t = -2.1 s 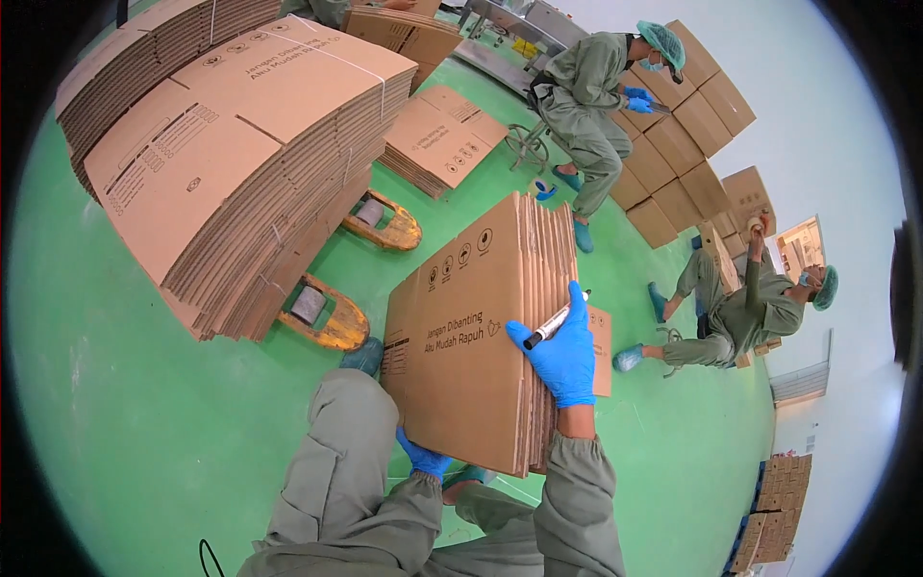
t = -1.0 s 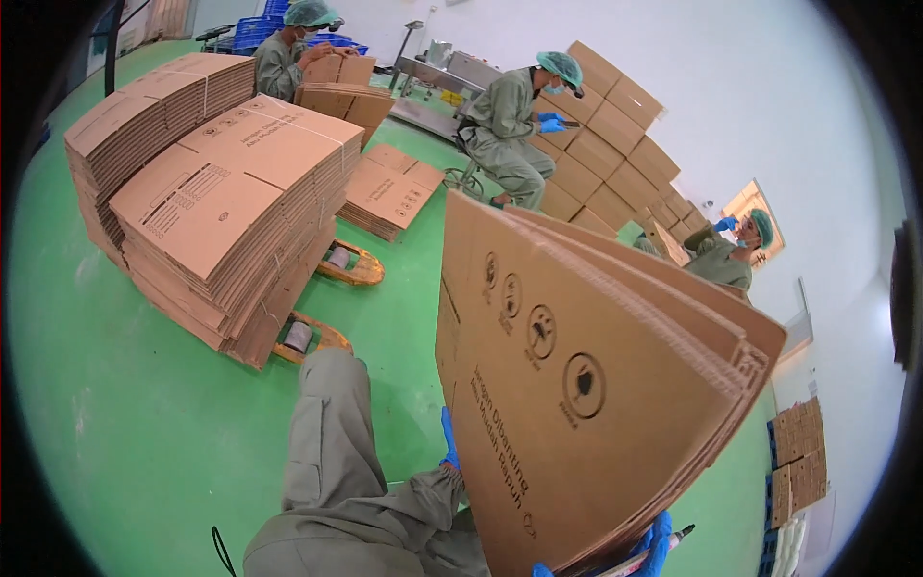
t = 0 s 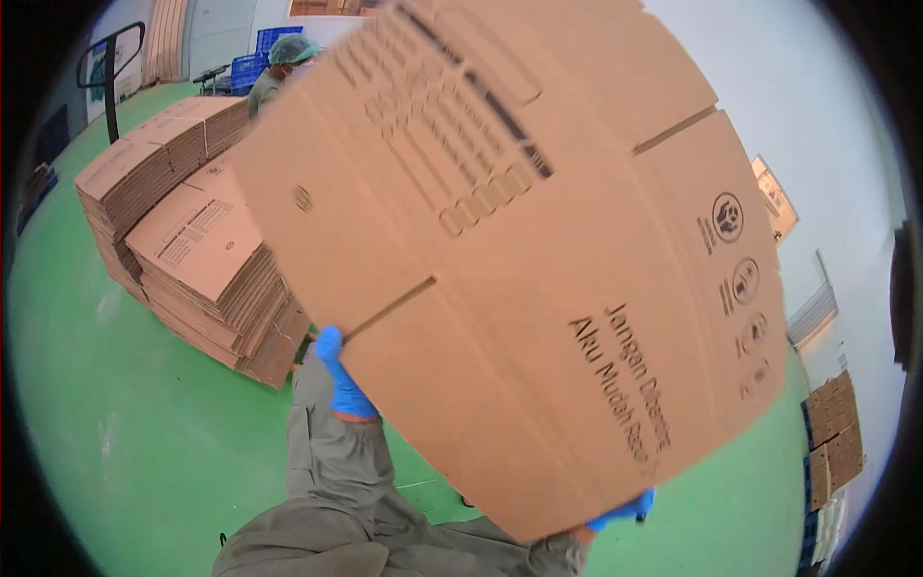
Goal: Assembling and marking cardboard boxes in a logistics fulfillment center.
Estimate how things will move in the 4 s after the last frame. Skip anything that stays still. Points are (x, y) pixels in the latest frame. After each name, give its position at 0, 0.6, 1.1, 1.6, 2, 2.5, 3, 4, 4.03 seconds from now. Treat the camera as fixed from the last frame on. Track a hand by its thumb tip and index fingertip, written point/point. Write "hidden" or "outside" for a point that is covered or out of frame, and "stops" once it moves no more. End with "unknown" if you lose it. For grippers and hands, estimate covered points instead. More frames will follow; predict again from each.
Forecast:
stack of flattened cardboard boxes: (519, 267) (455, 356) (502, 395) (480, 388) (451, 392) (429, 388) (422, 390) (411, 383) (413, 382)
black and white marker: (556, 451) (507, 399) (557, 419) (526, 410) (506, 416) (488, 440) (467, 435) (451, 436) (453, 436)
left hand: (326, 329)/(361, 296) (436, 467)/(401, 413) (430, 419)/(430, 406) (436, 384)/(446, 378) (423, 376)/(427, 363) (415, 345)/(422, 331) (410, 335)/(418, 334) (397, 336)/(399, 329) (399, 336)/(400, 329)
right hand: (643, 496)/(642, 473) (496, 386)/(500, 383) (542, 425)/(546, 415) (523, 393)/(524, 387) (493, 404)/(504, 388) (484, 441)/(485, 430) (466, 434)/(468, 428) (451, 437)/(454, 424) (452, 437)/(455, 425)

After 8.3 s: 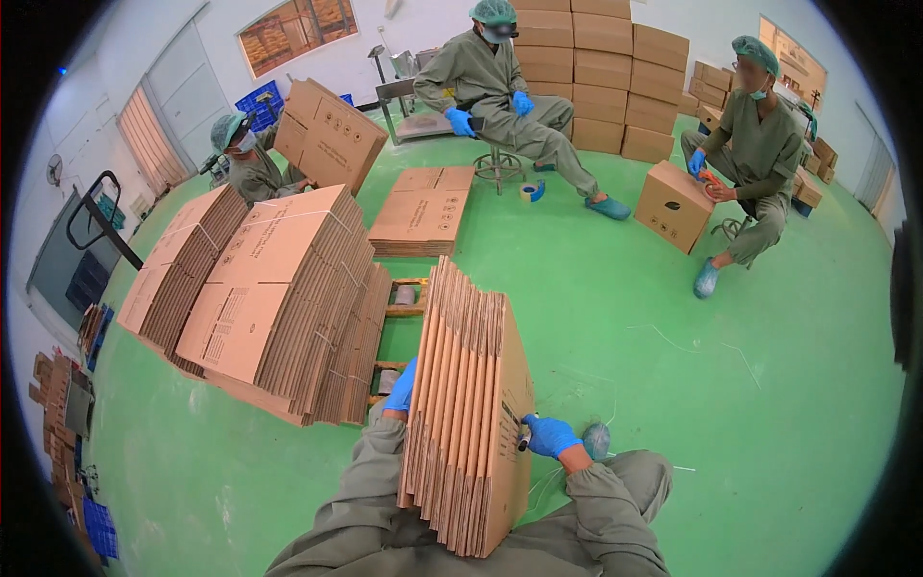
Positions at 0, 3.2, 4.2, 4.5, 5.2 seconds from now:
stack of flattened cardboard boxes: (466, 407) (465, 406) (459, 392) (463, 371) (473, 401)
black and white marker: (524, 436) (524, 436) (508, 400) (510, 413) (551, 406)
blue self-inking stamp: hidden hidden (297, 199) (295, 199) (296, 220)
left hand: (422, 360)/(431, 353) (424, 359)/(434, 352) (311, 240)/(290, 228) (311, 206)/(284, 209) (310, 217)/(302, 211)
right hand: (527, 437)/(528, 423) (527, 437)/(529, 422) (489, 405)/(498, 355) (487, 418)/(500, 376) (533, 391)/(554, 375)

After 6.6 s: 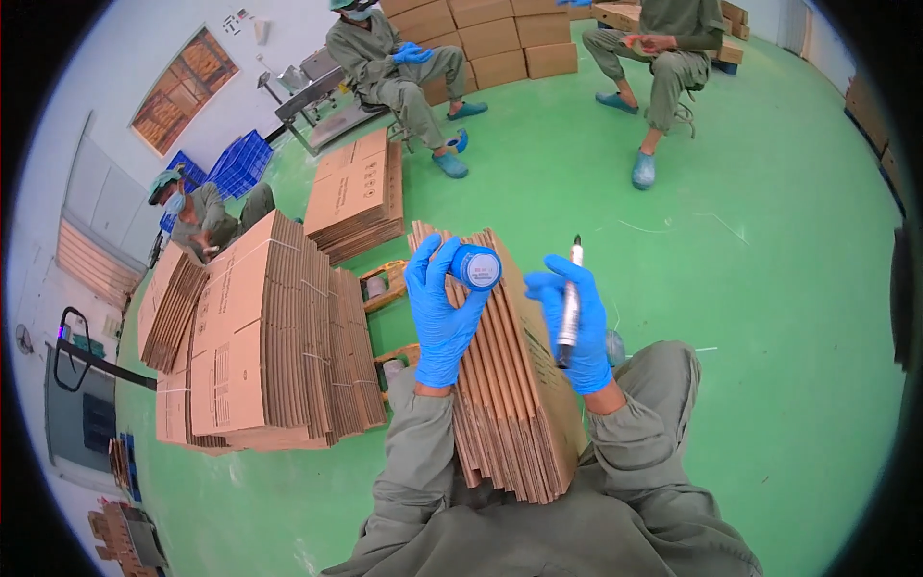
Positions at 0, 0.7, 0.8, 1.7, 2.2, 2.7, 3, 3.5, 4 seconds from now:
stack of flattened cardboard boxes: (508, 375) (508, 371) (494, 370) (497, 379) (497, 396) (499, 371) (496, 367) (493, 364) (491, 374)
black and white marker: (570, 303) (606, 265) (621, 278) (593, 318) (577, 343) (533, 383) (542, 406) (550, 422) (673, 348)
blue self-inking stamp: (475, 268) (569, 275) (582, 279) (568, 325) (574, 329) (540, 377) (543, 397) (520, 417) (621, 345)
flattened cardboard box: hidden (548, 361) (534, 362) (528, 375) (539, 375) (531, 370) (564, 362) (551, 357) (616, 332)
left hand: (483, 278)/(451, 240) (480, 280)/(451, 235) (454, 288)/(413, 262) (477, 304)/(434, 264) (455, 335)/(446, 276) (463, 311)/(426, 265) (473, 312)/(430, 262) (487, 311)/(436, 262) (488, 313)/(436, 267)
right hand: (544, 294)/(555, 259) (586, 262)/(592, 244) (605, 263)/(605, 256) (579, 307)/(584, 310) (549, 344)/(558, 319) (504, 412)/(512, 369) (510, 438)/(520, 393) (516, 453)/(528, 405) (658, 345)/(652, 324)

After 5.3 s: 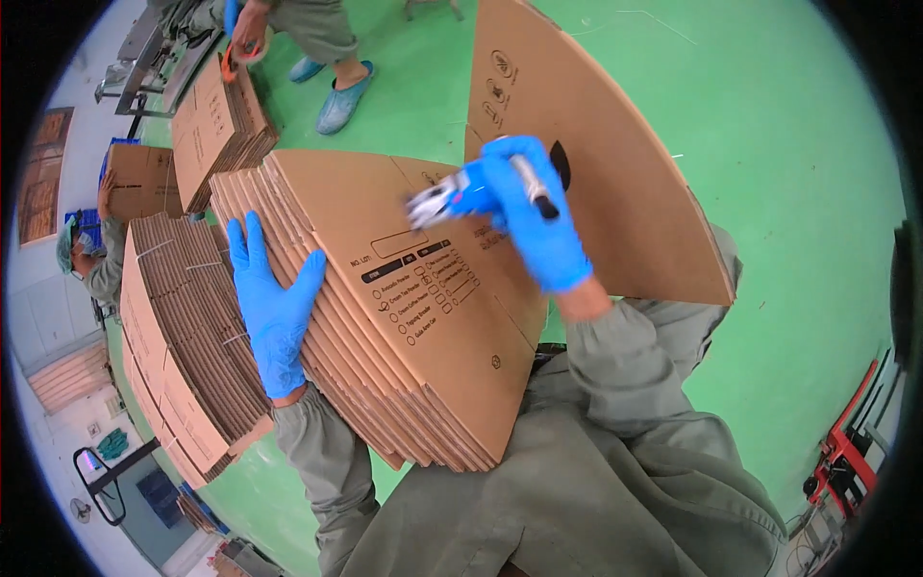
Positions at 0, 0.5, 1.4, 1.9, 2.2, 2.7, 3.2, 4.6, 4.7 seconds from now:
stack of flattened cardboard boxes: (387, 303) (365, 304) (377, 312) (332, 300) (374, 313) (372, 317) (375, 314) (343, 305) (346, 310)
black and white marker: (531, 185) (523, 359) (526, 174) (437, 369) (575, 236) (460, 202) (474, 220) (471, 354) (508, 340)
blue self-inking stamp: (451, 198) (402, 406) (458, 192) (366, 408) (497, 242) (427, 227) (396, 236) (354, 394) (381, 364)
flattened cardboard box: (428, 281) (413, 231) (590, 171) (590, 171) (590, 171) hidden hidden hidden hidden
flattened cardboard box: hidden (395, 280) (416, 296) (433, 260) (494, 170) (577, 177) (577, 177) hidden hidden
flattened cardboard box: hidden hidden hidden hidden (385, 322) (382, 304) (435, 286) (524, 213) (524, 213)
flattened cardboard box: hidden hidden hidden hidden hidden hidden hidden (379, 230) (411, 215)
left hand: (319, 259)/(252, 217) (322, 255)/(251, 218) (307, 265)/(250, 223) (306, 271)/(249, 230) (314, 267)/(252, 224) (312, 266)/(253, 219) (291, 277)/(249, 228) (301, 256)/(253, 221) (297, 260)/(251, 224)
right hand: (486, 180)/(488, 167) (467, 349)/(456, 321) (485, 179)/(491, 161) (395, 378)/(385, 342) (526, 239)/(532, 200) (434, 215)/(441, 197) (430, 224)/(434, 196) (429, 345)/(404, 315) (446, 324)/(427, 288)

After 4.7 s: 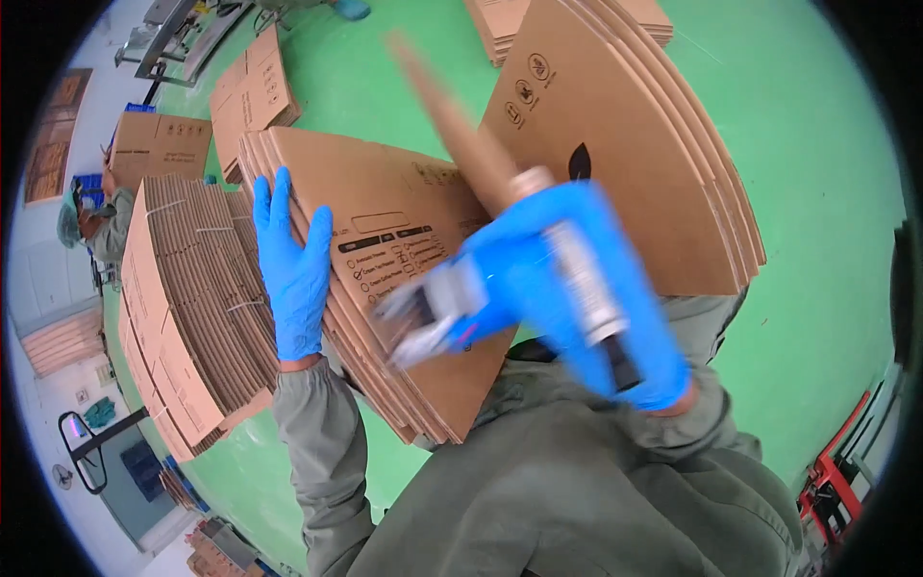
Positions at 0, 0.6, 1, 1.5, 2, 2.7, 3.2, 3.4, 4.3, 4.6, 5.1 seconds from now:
stack of flattened cardboard boxes: (375, 274) (385, 281) (345, 275) (375, 276) (340, 275) (364, 269) (325, 273) (358, 264) (352, 258) (359, 283) (368, 279)
black and white marker: (586, 288) (472, 159) (415, 318) (442, 183) (460, 264) (414, 175) (390, 297) (500, 263) (373, 312) (506, 287) (394, 196)
blue self-inking stamp: (447, 307) (437, 186) (331, 359) (420, 206) (340, 307) (399, 202) (298, 354) (364, 295) (285, 364) (371, 304) (387, 222)
flattened cardboard box: (483, 166) (596, 165) (596, 165) hidden hidden hidden hidden hidden hidden hidden hidden
flattened cardboard box: hidden (407, 268) (425, 231) (575, 159) (575, 159) hidden hidden hidden hidden hidden hidden
flattened cardboard box: hidden hidden hidden (395, 264) (387, 237) (552, 161) (552, 161) hidden hidden hidden hidden
flattened cardboard box: hidden hidden hidden hidden hidden (378, 259) (352, 245) (376, 218) (518, 143) (518, 143) hidden
flattened cardboard box: hidden hidden hidden hidden hidden hidden hidden (374, 253) (378, 232) (428, 182) (542, 143)
left hand: (330, 216)/(285, 174) (306, 225)/(281, 179) (321, 211)/(280, 178) (287, 205)/(260, 193) (302, 209)/(263, 194) (280, 203)/(283, 195) (301, 202)/(293, 190) (298, 197)/(294, 183) (274, 224)/(304, 194) (295, 223)/(322, 215) (310, 237)/(336, 223)
right hand: (527, 266)/(503, 232) (448, 184)/(453, 164) (381, 330)/(374, 277) (430, 196)/(444, 174) (411, 266)/(405, 234) (401, 187)/(412, 172) (353, 293)/(349, 267) (429, 262)/(431, 222) (336, 323)/(325, 284) (425, 277)/(426, 229) (382, 217)/(397, 192)

